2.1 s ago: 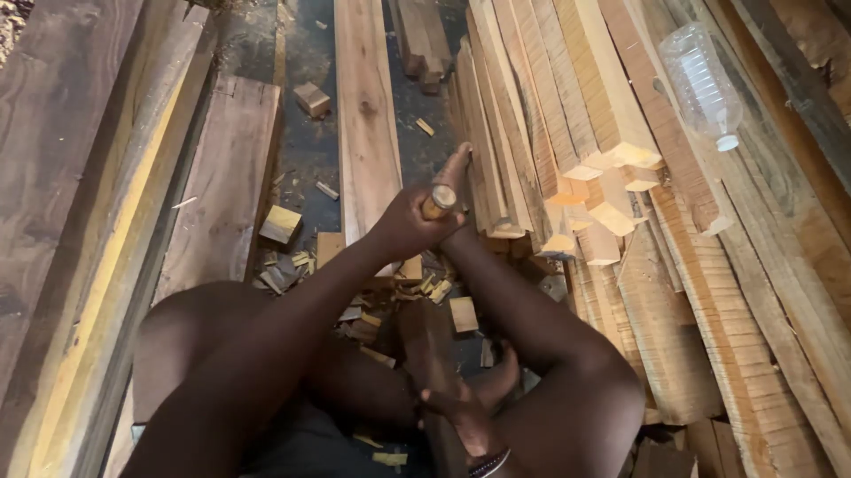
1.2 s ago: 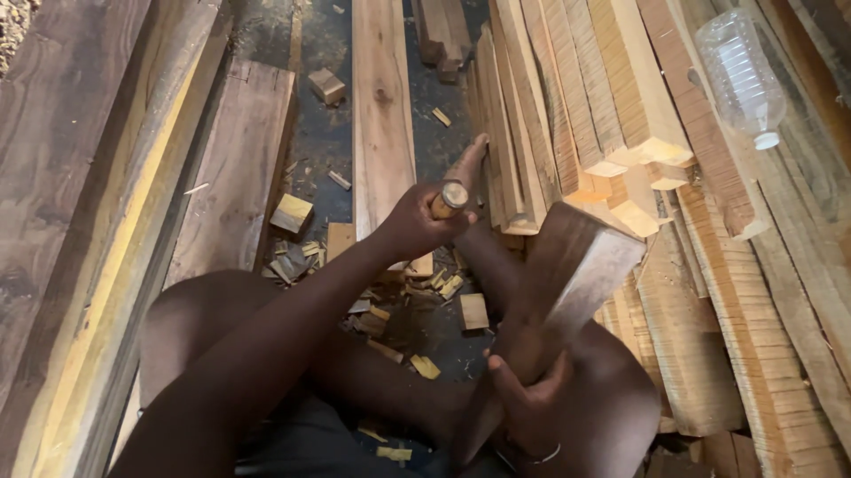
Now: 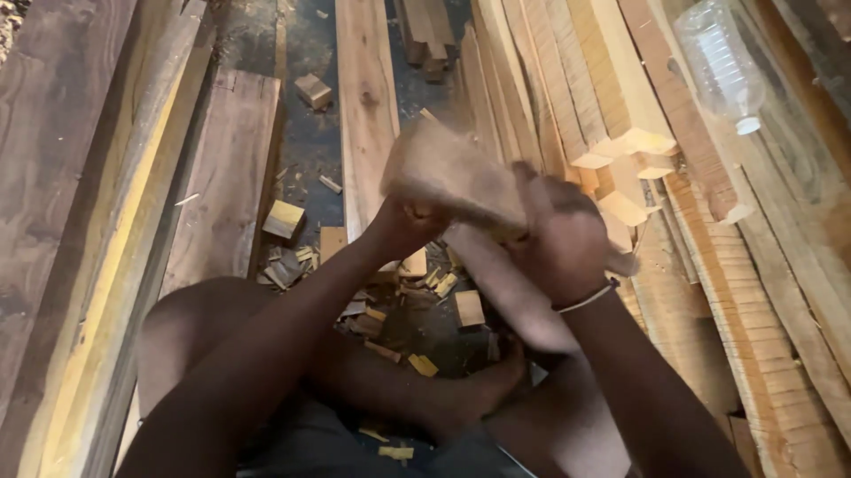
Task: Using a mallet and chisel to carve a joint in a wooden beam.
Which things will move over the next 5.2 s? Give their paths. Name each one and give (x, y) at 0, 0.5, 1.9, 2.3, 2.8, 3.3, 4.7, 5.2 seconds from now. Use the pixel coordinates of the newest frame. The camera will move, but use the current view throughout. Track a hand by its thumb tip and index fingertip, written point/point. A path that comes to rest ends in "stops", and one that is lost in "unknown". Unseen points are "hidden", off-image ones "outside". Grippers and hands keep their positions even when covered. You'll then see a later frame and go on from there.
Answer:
wooden mallet: (485, 197) (489, 193) (644, 138) (507, 222) (524, 282) (514, 281) (492, 225) (483, 240)
wooden-handled chisel: (419, 211) hidden (423, 210) (448, 257) (418, 193) (425, 190) (398, 210) hidden
left hand: (451, 213)/(447, 206) (449, 215)/(451, 209) (440, 230)/(434, 226) (451, 267)/(458, 250) (446, 209)/(428, 212) (448, 204)/(435, 207) (432, 214)/(421, 215) (461, 215)/(471, 177)
right hand: (511, 195)/(532, 171) (508, 201)/(527, 164) (529, 184)/(570, 155) (487, 265)/(524, 214) (497, 295)/(495, 292) (484, 298)/(492, 291) (506, 255)/(533, 204) (498, 252)/(518, 212)

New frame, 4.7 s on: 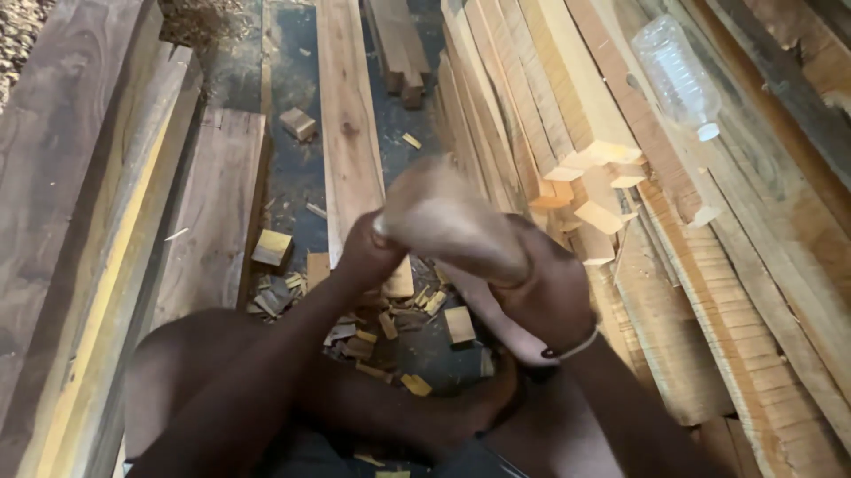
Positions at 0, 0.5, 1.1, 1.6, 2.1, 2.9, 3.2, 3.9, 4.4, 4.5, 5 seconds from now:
wooden mallet: (472, 239) (464, 254) (465, 250) (499, 287) (492, 291) (481, 291) (477, 292) (543, 205) (458, 244) (466, 230) (648, 233)
wooden-handled chisel: (383, 231) hidden hidden (396, 219) (412, 229) (411, 231) (410, 228) (401, 220) (396, 219) stops
left hand: (416, 233)/(406, 235) (443, 232)/(449, 195) (430, 244)/(430, 226) (419, 225)/(409, 228) (438, 237)/(424, 237) (439, 240)/(426, 241) (440, 238)/(427, 237) (418, 233)/(411, 235) (416, 232)/(408, 239) (408, 231)/(404, 239) (421, 224)/(403, 229)
right hand: (489, 267)/(509, 217) (480, 265)/(496, 225) (482, 265)/(500, 227) (464, 318)/(478, 298) (462, 316)/(474, 295) (454, 320)/(467, 301) (450, 322)/(466, 308) (476, 244)/(513, 214) (478, 259)/(494, 227) (471, 264)/(495, 227) (540, 254)/(594, 244)

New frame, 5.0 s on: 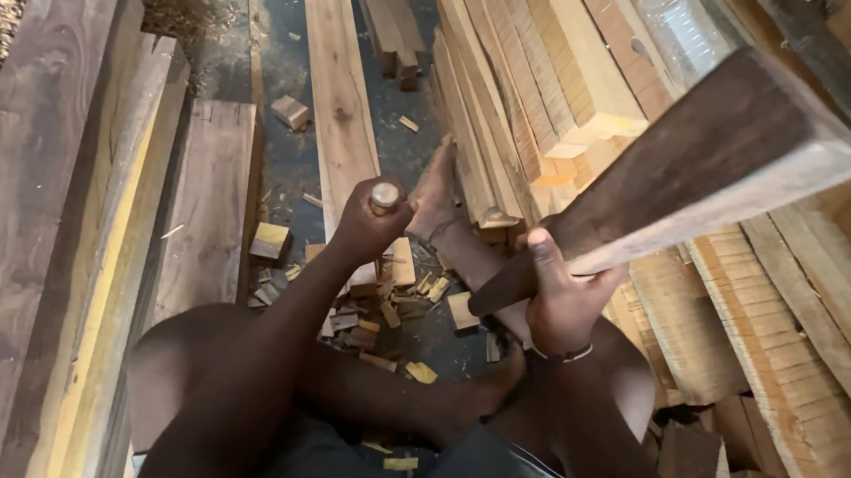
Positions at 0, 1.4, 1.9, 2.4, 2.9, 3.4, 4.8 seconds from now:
wooden mallet: (652, 199) (466, 238) (494, 298) (519, 283) (686, 237) (562, 198) (511, 291)
wooden-handled chisel: (383, 200) hidden (358, 176) (408, 188) (409, 197) (422, 212) (371, 182)
left hand: (415, 206)/(397, 212) (423, 228)/(433, 220) (401, 178)/(382, 177) (436, 198)/(421, 206) (433, 213)/(422, 217) (441, 221)/(434, 222) (396, 204)/(392, 191)
right hand: (538, 229)/(595, 215) (469, 259)/(488, 212) (467, 312)/(469, 310) (476, 312)/(490, 298) (558, 262)/(601, 245) (490, 246)/(535, 212) (477, 308)/(483, 292)

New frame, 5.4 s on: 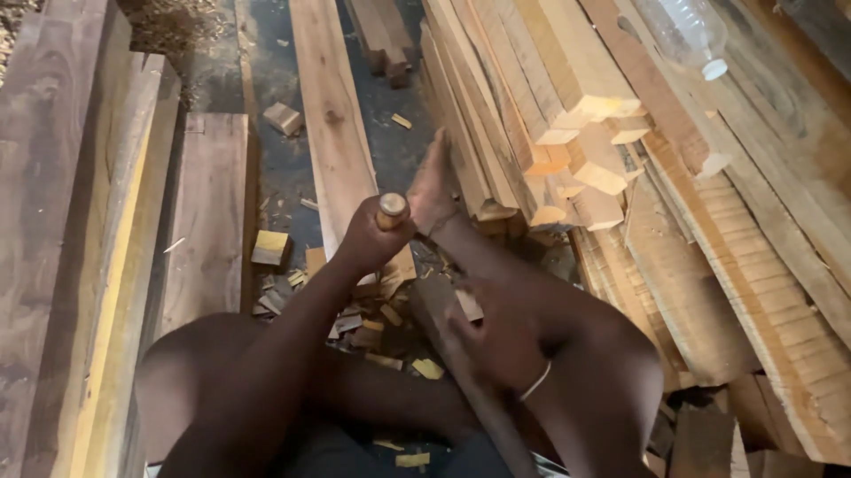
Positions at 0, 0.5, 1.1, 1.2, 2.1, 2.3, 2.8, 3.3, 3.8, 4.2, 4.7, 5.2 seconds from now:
wooden mallet: (463, 358) (463, 358) (463, 358) (463, 358) (463, 358) (463, 358) (463, 358) (463, 358) (463, 358) (463, 358) (451, 357) (430, 324)
wooden-handled chisel: (390, 212) hidden hidden hidden hidden hidden (352, 213) (384, 220) (368, 214) (355, 208) (337, 201) (297, 227)
left hand: (414, 226)/(401, 227) (418, 241)/(423, 211) (426, 251)/(431, 225) (421, 242)/(422, 212) (416, 244)/(420, 219) (412, 243)/(415, 219) (386, 215)/(382, 208) (409, 230)/(396, 231) (398, 244)/(410, 228) (415, 253)/(415, 223) (366, 224)/(354, 208) (339, 221)/(329, 230)
right hand: (449, 317)/(462, 286) (325, 208)/(352, 198) (331, 219)/(358, 219) (337, 224)/(363, 223) (332, 224)/(359, 220) (334, 220)/(359, 215) (370, 219)/(378, 194) (445, 249)/(446, 236) (311, 229)/(344, 221) (341, 233)/(354, 210) (444, 385)/(451, 352) (430, 360)/(436, 333)

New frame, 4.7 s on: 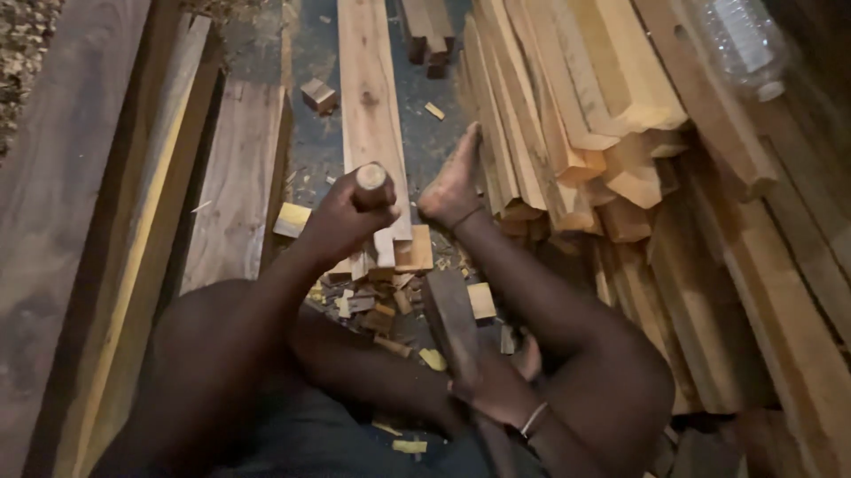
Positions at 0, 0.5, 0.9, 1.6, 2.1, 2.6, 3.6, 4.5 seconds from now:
wooden mallet: (465, 358) (449, 322) (446, 331) (444, 336) (497, 213) (392, 80) (379, 188) (439, 71)
wooden-handled chisel: (372, 187) (329, 208) (323, 205) (335, 203) (359, 192) (362, 184) hidden (346, 194)
left hand: (398, 214)/(388, 197) (371, 207)/(360, 216) (364, 206)/(353, 213) (373, 205)/(362, 213) (384, 201)/(373, 201) (382, 195)/(374, 193) (383, 194)/(375, 191) (374, 197)/(362, 202)
right hand: (452, 384)/(461, 352) (442, 358)/(449, 332) (439, 362)/(442, 343) (437, 364)/(443, 342) (465, 286)/(490, 258) (416, 167)/(447, 124) (413, 198)/(433, 157) (402, 159)/(455, 114)

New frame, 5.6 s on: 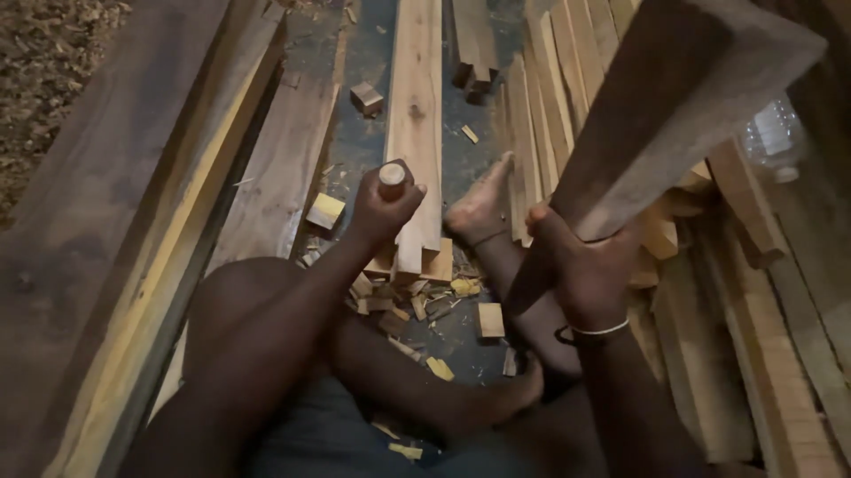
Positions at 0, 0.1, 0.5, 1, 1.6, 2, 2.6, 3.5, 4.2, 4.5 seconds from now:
wooden mallet: (632, 153) (629, 150) (518, 130) (458, 207) (463, 212) (468, 221) (472, 373) (464, 370) stops
wooden-handled chisel: (391, 182) (394, 181) (403, 195) hidden hidden hidden (356, 179) hidden hidden hidden
left hand: (423, 189)/(407, 196) (424, 189)/(408, 196) (428, 203)/(416, 204) (436, 215)/(432, 198) (440, 215)/(440, 198) (434, 217)/(431, 201) (386, 183)/(380, 183) (438, 230)/(437, 199) (431, 226)/(432, 198) (434, 222)/(435, 196)
right hand: (532, 212)/(549, 206) (532, 210)/(549, 201) (498, 188)/(522, 172) (485, 220)/(496, 193) (469, 236)/(496, 196) (472, 248)/(494, 212) (456, 362)/(455, 369) (348, 206)/(390, 210) (354, 201)/(397, 203) (359, 194)/(396, 196)

